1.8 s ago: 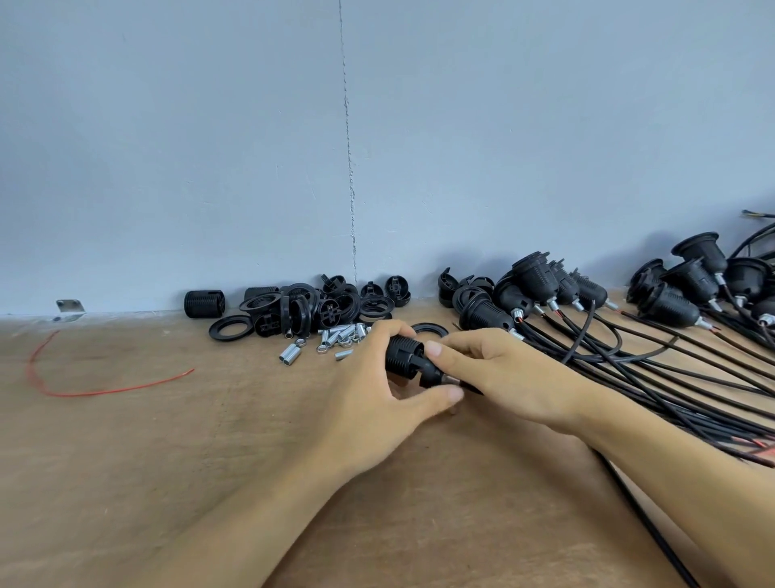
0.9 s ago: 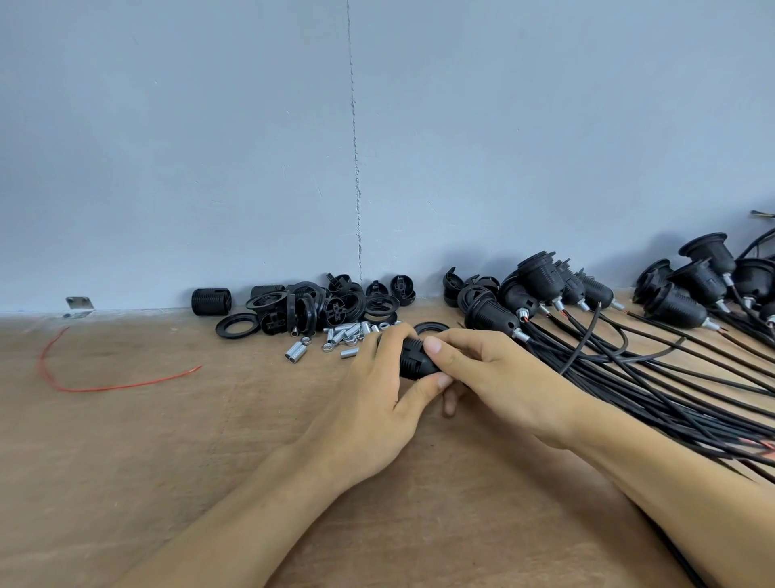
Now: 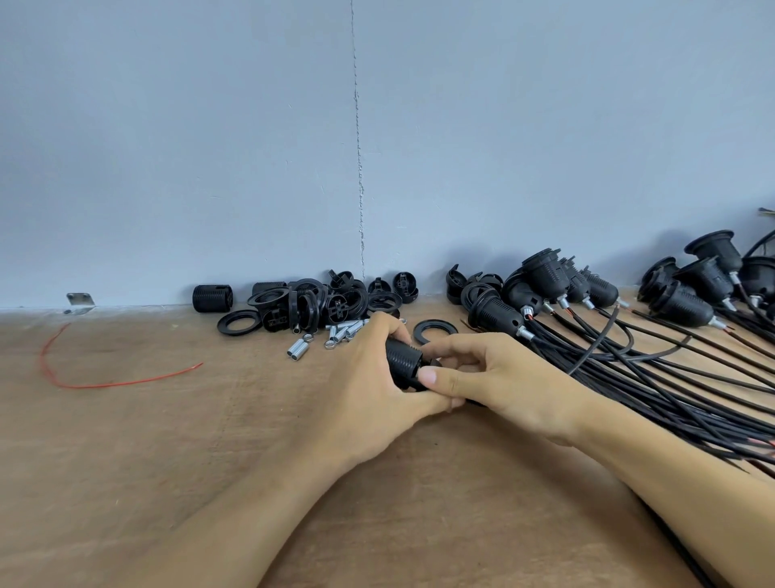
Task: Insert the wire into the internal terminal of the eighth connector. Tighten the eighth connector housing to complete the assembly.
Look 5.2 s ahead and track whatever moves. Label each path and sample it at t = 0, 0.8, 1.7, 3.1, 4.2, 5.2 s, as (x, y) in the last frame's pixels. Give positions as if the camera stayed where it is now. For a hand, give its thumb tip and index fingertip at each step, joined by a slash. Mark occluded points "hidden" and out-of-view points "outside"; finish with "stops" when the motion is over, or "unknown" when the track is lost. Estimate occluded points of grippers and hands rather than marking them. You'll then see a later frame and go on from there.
black threaded socket connector with cable: (407, 365) (412, 353) (415, 355) (415, 352) (432, 357) (432, 333)
black plastic locking ring: (435, 331) (435, 331) (435, 331) (435, 331) (435, 331) (417, 357)
left hand: (464, 404)/(416, 346) (446, 380)/(419, 332) (429, 365)/(429, 336) (396, 323)/(416, 346) (414, 352)/(422, 322) (431, 378)/(426, 327)
right hand: (419, 376)/(407, 364) (422, 375)/(420, 342) (431, 376)/(425, 334) (436, 355)/(426, 355) (436, 375)/(426, 334) (432, 346)/(430, 333)

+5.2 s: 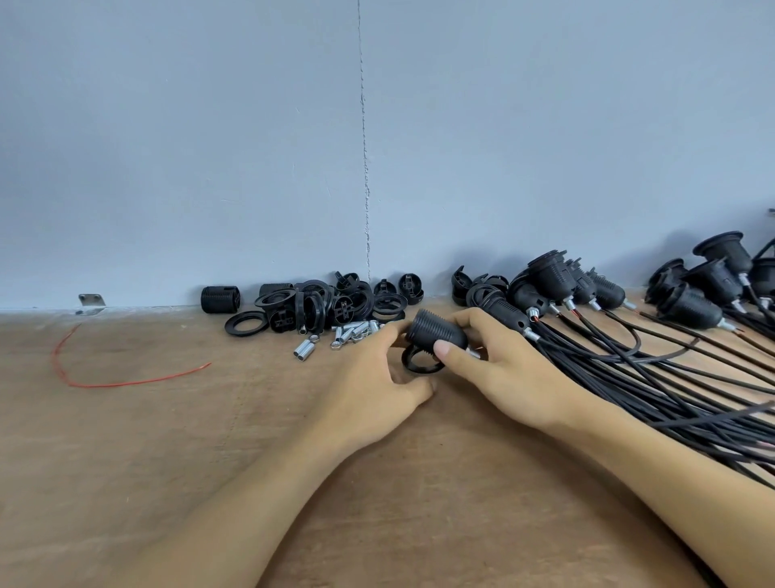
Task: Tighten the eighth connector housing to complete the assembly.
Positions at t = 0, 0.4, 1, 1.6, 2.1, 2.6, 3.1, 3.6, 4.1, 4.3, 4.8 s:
black threaded socket connector with cable: (437, 333) (442, 330) (435, 345) (435, 350) (445, 330) (439, 345) (442, 342) (445, 338) (431, 358) (437, 356) (442, 342)
black plastic locking ring: (423, 358) (406, 352) (408, 335) (410, 338) (421, 321) (416, 337) (417, 337) (425, 331) (407, 356) (415, 354) (419, 340)
left hand: (436, 379)/(431, 328) (392, 327)/(399, 348) (409, 337)/(401, 345) (410, 349)/(411, 332) (401, 324)/(404, 355) (395, 308)/(415, 312) (394, 315)/(414, 329) (399, 305)/(408, 315) (381, 307)/(402, 318) (383, 302)/(400, 313) (396, 312)/(417, 331)
right hand: (437, 346)/(435, 334) (443, 344)/(440, 313) (436, 356)/(428, 335) (439, 349)/(430, 349) (453, 333)/(443, 337) (443, 348)/(434, 341) (448, 343)/(437, 342) (450, 340)/(442, 337) (437, 356)/(425, 347) (442, 355)/(430, 342) (450, 342)/(437, 330)

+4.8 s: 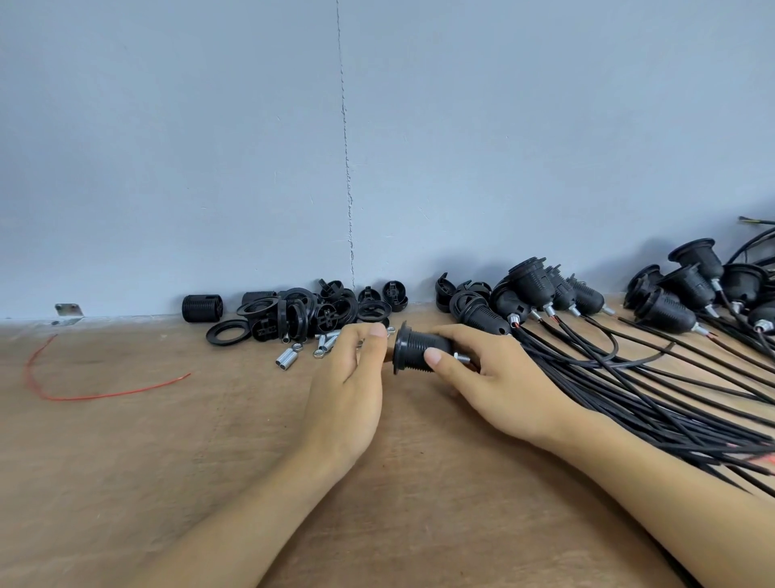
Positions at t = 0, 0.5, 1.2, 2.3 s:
black threaded socket connector with cable: (423, 350) (435, 339) (524, 257) (546, 281)
black plastic locking ring: (400, 348) (414, 337) (506, 250) (535, 270)
left hand: (377, 321)/(398, 339) (384, 328)/(401, 345) (413, 356)/(424, 381) (425, 365)/(432, 389)
right hand: (431, 350)/(418, 338) (441, 340)/(431, 322) (523, 276)/(538, 242) (498, 310)/(490, 291)

